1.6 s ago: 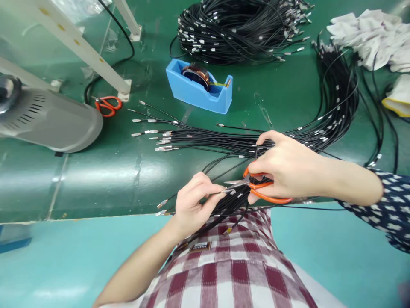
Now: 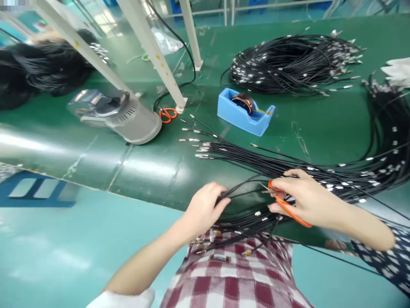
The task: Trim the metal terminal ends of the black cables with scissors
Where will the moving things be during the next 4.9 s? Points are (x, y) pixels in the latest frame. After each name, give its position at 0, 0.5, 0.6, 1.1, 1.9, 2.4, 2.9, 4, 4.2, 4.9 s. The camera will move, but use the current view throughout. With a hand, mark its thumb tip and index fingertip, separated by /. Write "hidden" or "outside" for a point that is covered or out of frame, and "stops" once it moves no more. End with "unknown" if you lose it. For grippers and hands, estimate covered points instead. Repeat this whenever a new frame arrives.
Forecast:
orange-handled scissors: (282, 201) (283, 198) (283, 196) (298, 196) (284, 203) (283, 206) (280, 204) (282, 208) (281, 209) (284, 197)
black cable with metal terminal: hidden (205, 156) (206, 155) (249, 180) (256, 194) (255, 198) (254, 199) (253, 203) (254, 203) (246, 194)
left hand: (225, 194)/(226, 189) (201, 157)/(199, 156) (200, 153)/(197, 153) (244, 183)/(247, 183) (254, 198)/(252, 204) (254, 200)/(254, 205) (252, 201)/(251, 203) (253, 203)/(254, 206) (252, 203)/(253, 205) (247, 197)/(252, 208)
right hand: (267, 206)/(279, 200) (270, 204)/(284, 199) (269, 202)/(282, 198) (280, 206)/(301, 203) (277, 204)/(294, 204) (278, 202)/(293, 204) (277, 201)/(291, 205) (274, 211)/(294, 211) (276, 206)/(294, 209) (272, 199)/(294, 203)

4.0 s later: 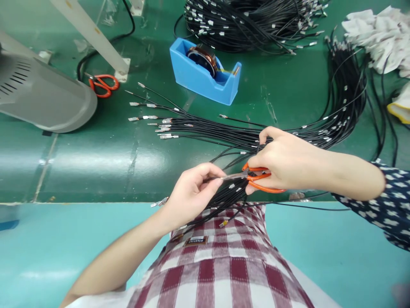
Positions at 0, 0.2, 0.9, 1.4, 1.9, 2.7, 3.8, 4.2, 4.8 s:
orange-handled scissors: (254, 177) (253, 177) (255, 165) (261, 180) (259, 182) (258, 184) (262, 157) (259, 159) (256, 159)
black cable with metal terminal: (224, 178) (224, 178) (214, 170) (231, 183) (230, 184) (231, 187) (176, 180) (167, 168) (167, 168)
left hand: (224, 178)/(226, 180) (223, 178)/(225, 180) (216, 173)/(224, 183) (228, 184)/(234, 190) (227, 184)/(230, 191) (228, 186)/(234, 189) (164, 163)/(176, 185) (163, 139)/(162, 136) (157, 137)/(156, 136)
right hand: (246, 181)/(265, 177) (248, 176)/(265, 175) (243, 170)/(265, 169) (252, 184)/(268, 175) (257, 178)/(273, 179) (254, 185)/(275, 182) (246, 167)/(263, 168) (242, 168)/(261, 169) (237, 169)/(258, 168)

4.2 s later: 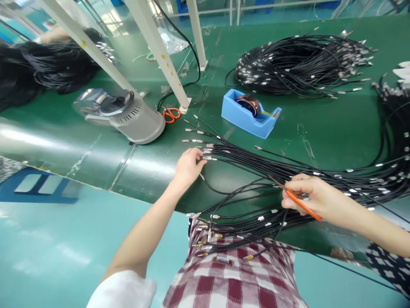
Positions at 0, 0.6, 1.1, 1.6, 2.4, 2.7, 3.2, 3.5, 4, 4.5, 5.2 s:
orange-handled scissors: (295, 198) (291, 198) (300, 202) (305, 198) (303, 171) (300, 166) (304, 182) (300, 191) stops
black cable with metal terminal: hidden hidden (227, 140) (236, 144) (272, 181) (274, 178) (274, 178) (272, 182) (272, 184) stops
left hand: (203, 160)/(204, 158) (204, 160)/(203, 159) (230, 139)/(230, 138) (238, 147)/(242, 146) (264, 184)/(271, 184) (264, 180)/(274, 173) (268, 179)/(273, 180) (268, 181)/(270, 183) (269, 183)/(270, 185) (266, 182)/(270, 185) (263, 182)/(267, 185)
right hand: (277, 204)/(296, 208) (272, 203)/(293, 207) (282, 209)/(300, 213) (287, 204)/(303, 207) (280, 186)/(288, 183) (280, 174)/(286, 178) (287, 192)/(301, 184) (289, 193)/(306, 193) (290, 192)/(311, 196) stops

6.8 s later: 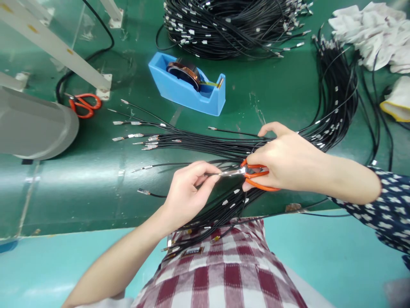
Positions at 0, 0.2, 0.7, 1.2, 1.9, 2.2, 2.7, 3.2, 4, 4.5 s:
orange-handled scissors: (251, 174) (251, 174) (252, 180) (252, 181) (251, 178) (253, 164) (251, 171) (255, 179) (254, 186) (253, 186)
black cable with metal terminal: (221, 175) (221, 175) (222, 178) (221, 177) (220, 177) (219, 174) (220, 177) (223, 181) (223, 188) (223, 189)
left hand: (215, 175)/(220, 178) (215, 174)/(220, 177) (216, 177)/(221, 181) (216, 177)/(222, 180) (214, 177)/(219, 178) (214, 178)/(221, 179) (217, 181)/(225, 179) (220, 185)/(226, 183) (220, 191)/(225, 190) (219, 189)/(226, 189)
right hand: (242, 180)/(261, 175) (244, 177)/(264, 176) (243, 185)/(266, 184) (241, 192)/(268, 185) (237, 190)/(263, 183) (234, 174)/(247, 174) (236, 182)/(257, 177) (244, 186)/(263, 180) (247, 189)/(264, 186) (250, 182)/(267, 187)

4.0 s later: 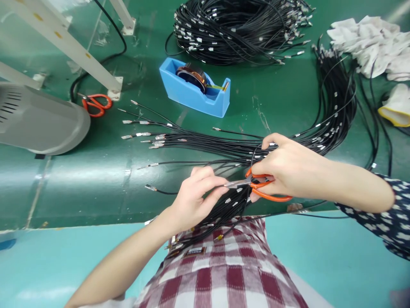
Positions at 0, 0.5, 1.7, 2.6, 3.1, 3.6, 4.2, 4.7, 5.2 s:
orange-handled scissors: (258, 183) (256, 184) (256, 184) (253, 183) (253, 184) (250, 185) (253, 188) stops
black cable with metal terminal: (227, 185) (228, 186) (225, 185) (225, 186) (225, 187) (225, 189) (227, 192) stops
left hand: (225, 187)/(229, 186) (223, 186)/(231, 186) (220, 185)/(227, 186) (222, 185)/(225, 187) (222, 187)/(228, 188) (222, 189)/(230, 189) (224, 190)/(231, 191) stops
right hand: (250, 186)/(267, 184) (253, 180)/(269, 185) (249, 185)/(267, 181) (249, 181)/(266, 179) (246, 189)/(268, 182) (243, 193)/(266, 187) (246, 189)/(263, 184) (246, 196)/(267, 189) (245, 199)/(267, 188)

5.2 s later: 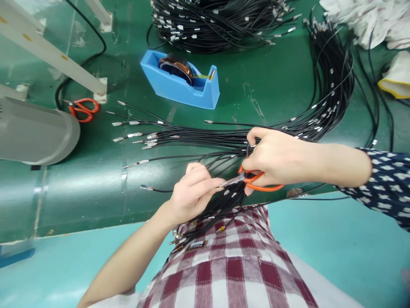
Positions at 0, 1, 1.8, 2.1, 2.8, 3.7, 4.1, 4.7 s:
orange-handled scissors: (250, 179) (250, 180) (259, 168) (251, 150) (240, 149) (248, 159) (244, 161) (246, 166)
black cable with metal terminal: (223, 185) (222, 187) (220, 181) (219, 169) (212, 157) (216, 161) (214, 165) (215, 166)
left hand: (220, 185)/(226, 185) (219, 187)/(226, 185) (217, 181)/(225, 179) (215, 172)/(221, 172) (207, 160)/(214, 156) (211, 163)/(217, 163) (209, 166)/(215, 165) (209, 167)/(215, 166)
right hand: (242, 189)/(263, 175) (243, 190)/(265, 177) (244, 184)/(260, 183) (231, 173)/(237, 162) (218, 161)/(236, 158) (241, 155)/(264, 155) (238, 158)/(262, 158) (241, 162)/(265, 161)

